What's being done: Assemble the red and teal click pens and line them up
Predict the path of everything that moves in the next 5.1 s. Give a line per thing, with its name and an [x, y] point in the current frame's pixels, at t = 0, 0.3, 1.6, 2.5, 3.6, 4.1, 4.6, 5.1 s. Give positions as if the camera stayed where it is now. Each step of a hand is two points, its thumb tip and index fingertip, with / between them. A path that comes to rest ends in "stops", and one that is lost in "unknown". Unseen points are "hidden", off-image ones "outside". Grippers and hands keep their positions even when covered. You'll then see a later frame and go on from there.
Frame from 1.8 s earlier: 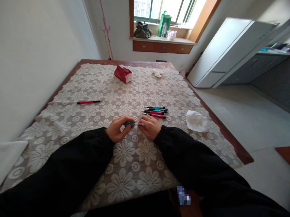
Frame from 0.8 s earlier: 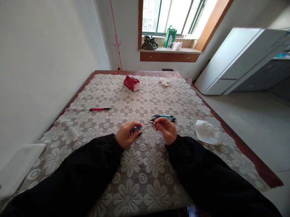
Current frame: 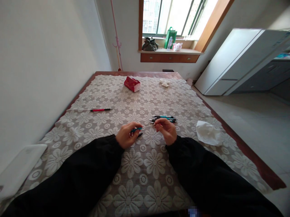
teal click pen barrel: [137, 129] [137, 129] [137, 129] [136, 127] [141, 136] stops
thin white ink refill: [149, 126] [149, 126] [148, 127] [143, 129] [149, 135] [151, 137] stops
black pen grip tip: [140, 134] [140, 134] [140, 134] [146, 136] [159, 137] [159, 139] stops
left hand: [139, 131]/[142, 128] [139, 131]/[142, 129] [138, 132]/[142, 129] [138, 129]/[141, 125] [144, 139]/[147, 135] stops
right hand: [156, 125]/[156, 123] [156, 125]/[156, 123] [153, 127]/[153, 125] [151, 138]/[144, 137] [149, 135]/[148, 136] [149, 138]/[149, 140] stops

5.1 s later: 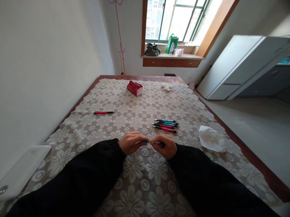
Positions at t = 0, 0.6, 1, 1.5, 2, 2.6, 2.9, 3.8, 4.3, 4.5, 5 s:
teal click pen barrel: [144, 142] [144, 142] [144, 141] [143, 139] [140, 134] stops
thin white ink refill: [153, 142] [153, 143] [153, 143] [152, 141] [151, 132] [151, 131] [150, 131] hidden hidden hidden hidden
black pen grip tip: [161, 145] [161, 145] [161, 144] [161, 143] [161, 134] [160, 128] [158, 129] [148, 132] stops
left hand: [146, 145]/[150, 141] [146, 144]/[150, 141] [146, 143]/[149, 140] [145, 142]/[148, 139] [144, 136]/[145, 133] stops
right hand: [151, 143]/[151, 144] [150, 143]/[151, 145] [149, 143]/[149, 143] [149, 143]/[148, 137] [164, 130]/[159, 135] [166, 126]/[161, 127] [163, 127]/[158, 127] [147, 132]/[149, 133] [145, 135]/[146, 131] [147, 134]/[146, 135] [147, 135]/[146, 132]

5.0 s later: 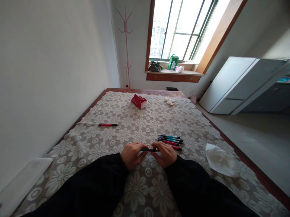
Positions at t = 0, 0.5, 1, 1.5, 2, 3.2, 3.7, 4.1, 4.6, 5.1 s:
right hand: [151, 152]/[150, 148] [151, 152]/[150, 151] [151, 153]/[150, 152] [152, 152]/[153, 154] [152, 150]/[153, 151] [181, 139]/[176, 141] [180, 142]/[173, 142] [177, 144]/[172, 142] [176, 144]/[173, 143] [177, 143]/[176, 142]

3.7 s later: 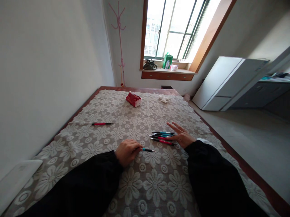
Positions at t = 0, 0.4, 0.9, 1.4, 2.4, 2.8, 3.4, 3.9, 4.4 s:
right hand: [174, 138]/[166, 138] [170, 140]/[166, 139] [169, 140]/[167, 139] [171, 139]/[170, 139] [169, 130]/[169, 121] [178, 124]/[170, 121] [177, 125]/[175, 130] [172, 128]/[173, 128] [171, 128]/[169, 134]

